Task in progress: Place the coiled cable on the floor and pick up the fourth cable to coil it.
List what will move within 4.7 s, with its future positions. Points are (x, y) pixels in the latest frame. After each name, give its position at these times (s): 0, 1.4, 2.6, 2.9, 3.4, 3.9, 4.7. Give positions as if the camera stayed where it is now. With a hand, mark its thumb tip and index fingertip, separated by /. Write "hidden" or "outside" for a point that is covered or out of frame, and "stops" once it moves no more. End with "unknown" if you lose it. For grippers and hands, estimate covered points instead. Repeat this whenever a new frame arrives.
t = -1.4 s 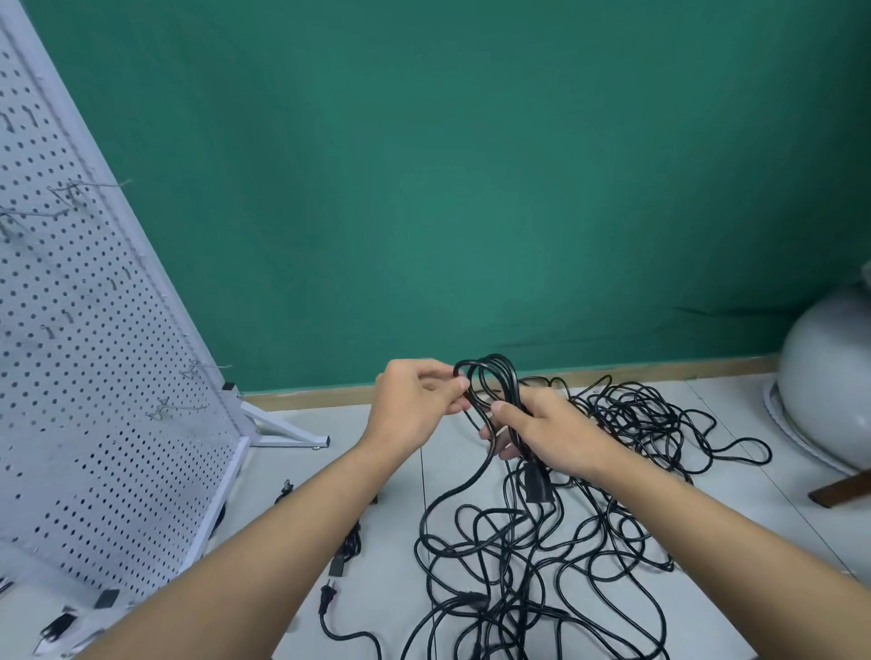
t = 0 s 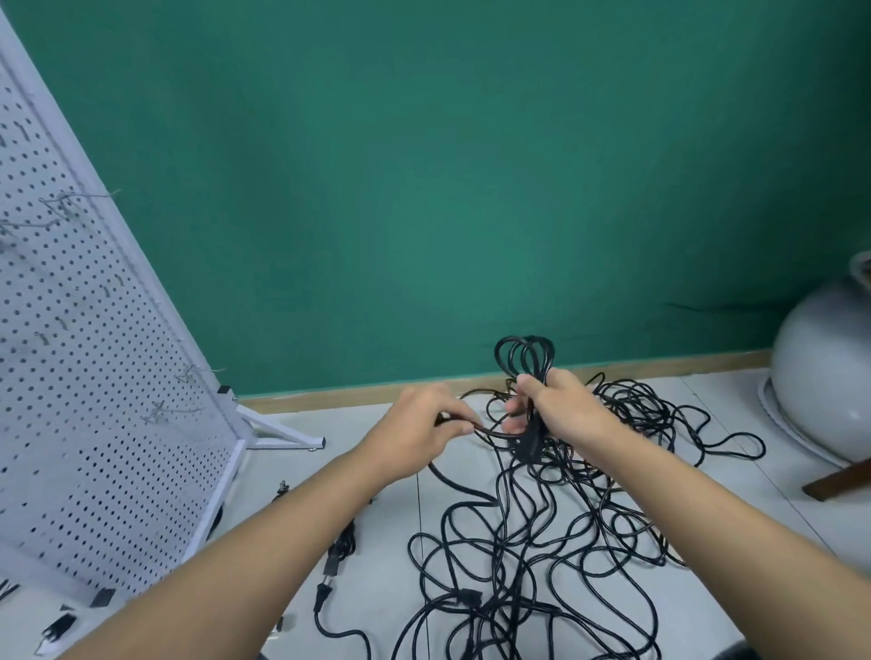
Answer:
black power cable: (528, 395) (476, 416) (490, 414) (496, 422) (491, 421) (505, 406) (490, 396)
left hand: (470, 423)/(480, 423) (448, 362)/(444, 370) (466, 402)/(453, 390) (463, 400)/(464, 379) (458, 380)/(454, 383) (452, 392)/(448, 394) (456, 383)/(457, 380)
right hand: (517, 375)/(515, 391) (455, 417)/(455, 430) (471, 402)/(468, 417) (474, 415)/(474, 432) (470, 416)/(485, 431) (489, 393)/(490, 416) (473, 380)/(469, 400)

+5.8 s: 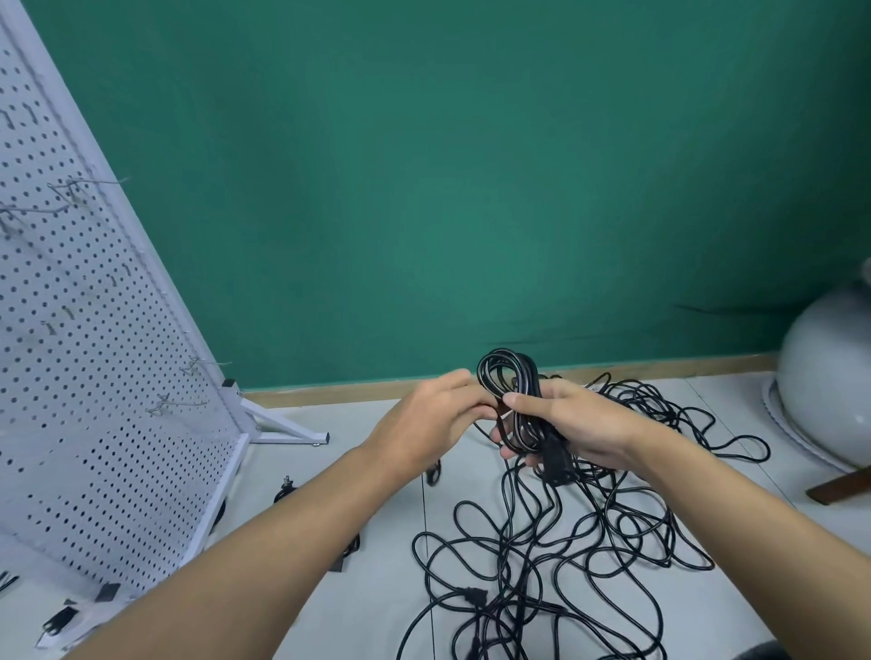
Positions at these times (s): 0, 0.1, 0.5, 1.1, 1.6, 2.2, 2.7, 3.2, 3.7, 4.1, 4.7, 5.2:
black power cable: (519, 407) (519, 409) (521, 412) (523, 412) (507, 410) (502, 441) (488, 411) (523, 365) (535, 379) (490, 439) (505, 364) (497, 425)
left hand: (495, 407)/(491, 400) (500, 407)/(471, 384) (484, 396)/(484, 388) (465, 400)/(458, 394) (469, 365)/(458, 375) (494, 381)/(489, 380) (461, 407)/(472, 408) (477, 403)/(496, 383) (513, 400)/(495, 400) (505, 400)/(465, 383) (466, 407)/(481, 417) (515, 421)/(485, 403)
right hand: (501, 397)/(493, 416) (502, 399)/(496, 416) (501, 400)/(495, 417) (500, 402)/(506, 425) (482, 407)/(494, 422) (478, 449)/(502, 468) (468, 444)/(477, 429) (522, 384)/(533, 357) (537, 399)/(536, 357) (500, 457)/(479, 412) (498, 387)/(504, 356) (514, 443)/(498, 425)

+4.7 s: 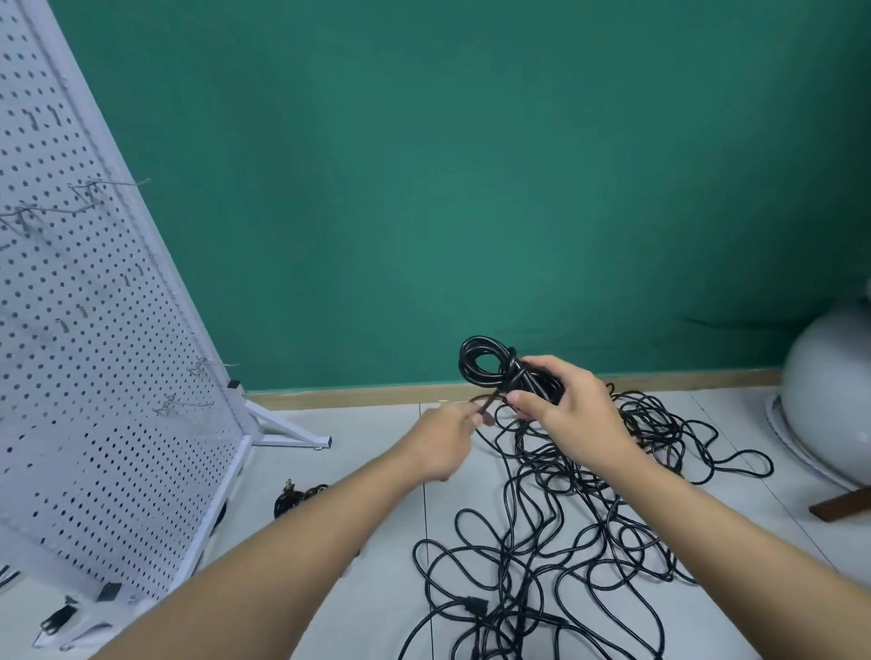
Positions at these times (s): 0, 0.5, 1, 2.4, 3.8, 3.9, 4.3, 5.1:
black power cable: (513, 373) (505, 433) (474, 401) (519, 361) (479, 405) (473, 410) (472, 416) (455, 392)
left hand: (473, 415)/(488, 425) (524, 430)/(495, 411) (449, 392)/(462, 391) (498, 349)/(495, 377) (472, 372)/(467, 389) (468, 379)/(469, 394) (479, 370)/(480, 391) (464, 354)/(464, 370)
right hand: (507, 395)/(513, 365) (521, 452)/(505, 433) (486, 426)/(468, 384) (501, 384)/(521, 347) (499, 385)/(496, 367) (492, 395)/(490, 376) (491, 383)/(484, 375) (475, 377)/(483, 384)

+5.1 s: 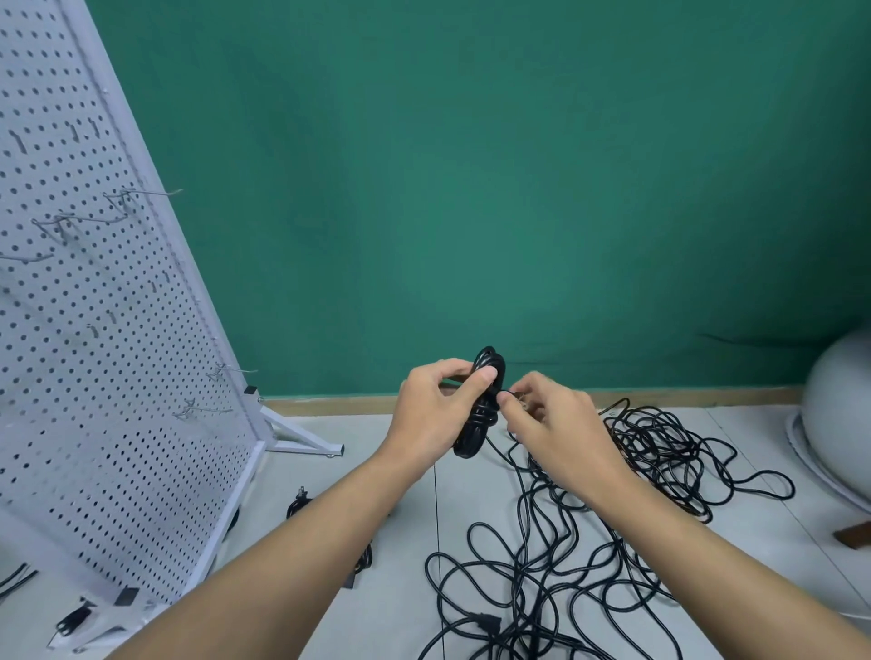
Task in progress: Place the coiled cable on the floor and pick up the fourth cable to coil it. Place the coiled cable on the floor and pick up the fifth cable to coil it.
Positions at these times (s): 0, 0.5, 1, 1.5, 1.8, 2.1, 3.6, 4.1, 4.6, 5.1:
black power cable: (480, 408) (457, 413) (439, 400) (382, 406) (360, 414) (356, 456) (394, 533) stops
left hand: (490, 370)/(489, 386) (453, 359)/(465, 389) (421, 350)/(439, 370) (359, 362)/(378, 374) (333, 378)/(353, 389) (341, 434)/(354, 442) (368, 557)/(377, 542) (431, 621)/(439, 605) (422, 656)/(442, 633) (444, 654)/(460, 611)
right hand: (500, 393)/(508, 401) (479, 405)/(494, 422) (475, 408)/(460, 395) (366, 441)/(414, 383) (352, 448)/(370, 407) (345, 481)/(365, 457) (409, 570)/(426, 539) (502, 627)/(495, 593) outside outside

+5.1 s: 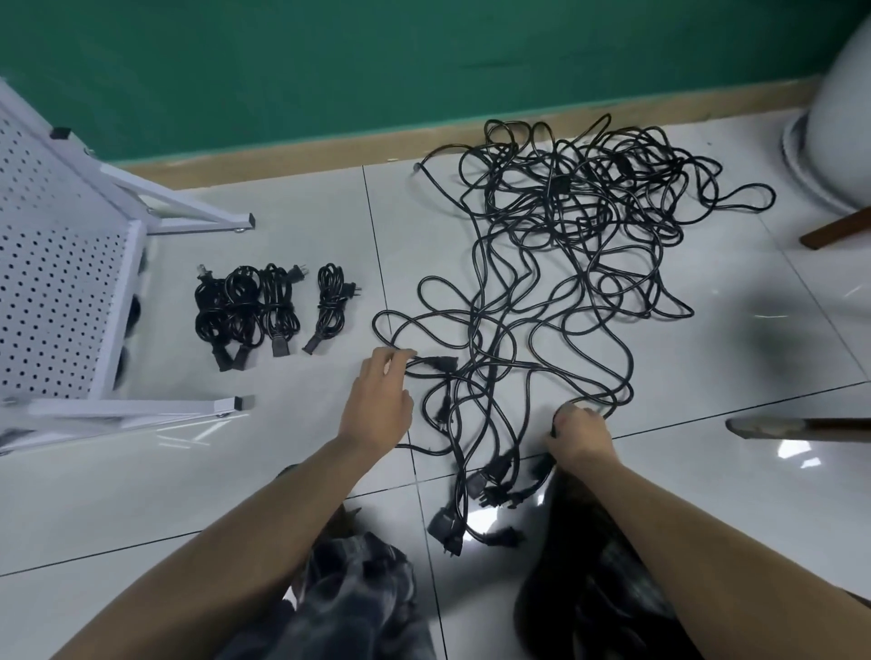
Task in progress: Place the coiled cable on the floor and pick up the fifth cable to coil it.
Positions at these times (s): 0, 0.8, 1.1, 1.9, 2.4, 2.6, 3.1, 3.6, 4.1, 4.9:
black power cable: (555, 425) (642, 282) (739, 137) outside outside outside outside (766, 54) (726, 40) outside
left hand: (397, 393)/(410, 355) (531, 286)/(558, 278) (643, 173)/(664, 63) outside outside outside (595, 151)/(622, 158) (698, 72)/(685, 46) outside outside
right hand: (555, 440)/(561, 433) (701, 300)/(691, 290) (841, 157)/(808, 143) (731, 63)/outside outside/(786, 14) outside outside (734, 37)/(704, 83) (666, 38)/(645, 83) (720, 10)/(681, 23)

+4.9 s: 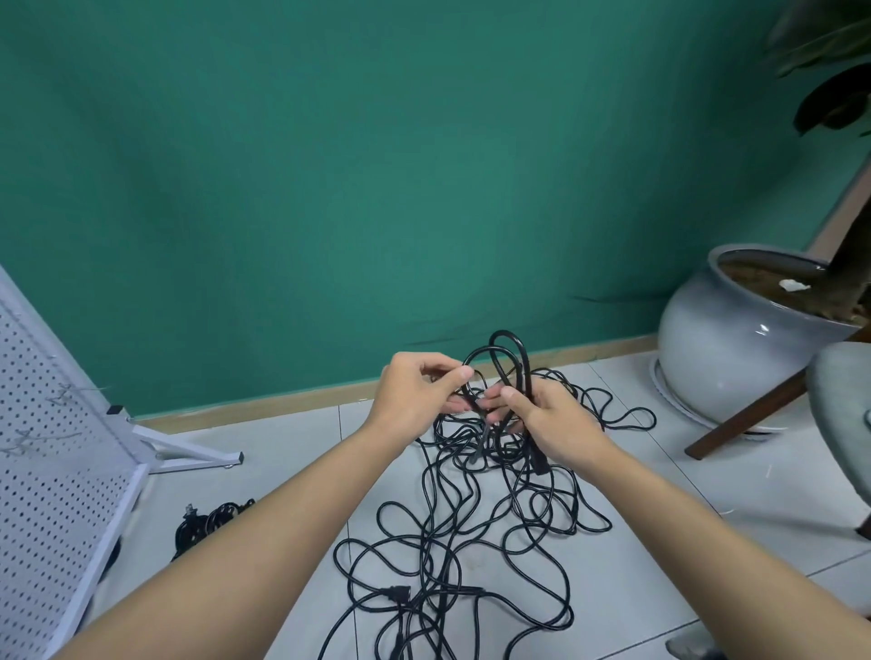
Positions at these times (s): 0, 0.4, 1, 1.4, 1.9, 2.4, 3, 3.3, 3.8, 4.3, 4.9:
black power cable: (513, 384) (502, 391) (499, 387) (518, 379) (538, 379) (530, 408) (520, 431) (522, 454) (523, 418) (511, 402) (515, 394)
left hand: (469, 369)/(468, 373) (475, 378)/(468, 375) (477, 357)/(474, 354) (473, 369)/(473, 376) (502, 458)/(502, 455) (496, 424)/(489, 425) (502, 411)/(505, 366) (499, 419)/(473, 410) (452, 405)/(457, 413) (470, 373)/(472, 380) (475, 380)/(497, 390)
right hand: (503, 389)/(485, 397) (496, 395)/(476, 406) (484, 387)/(460, 403) (502, 379)/(489, 395) (526, 360)/(517, 376) (520, 394)/(517, 417) (497, 413)/(486, 435) (482, 435)/(487, 459) (501, 406)/(503, 430) (496, 398)/(487, 416) (501, 390)/(490, 405)

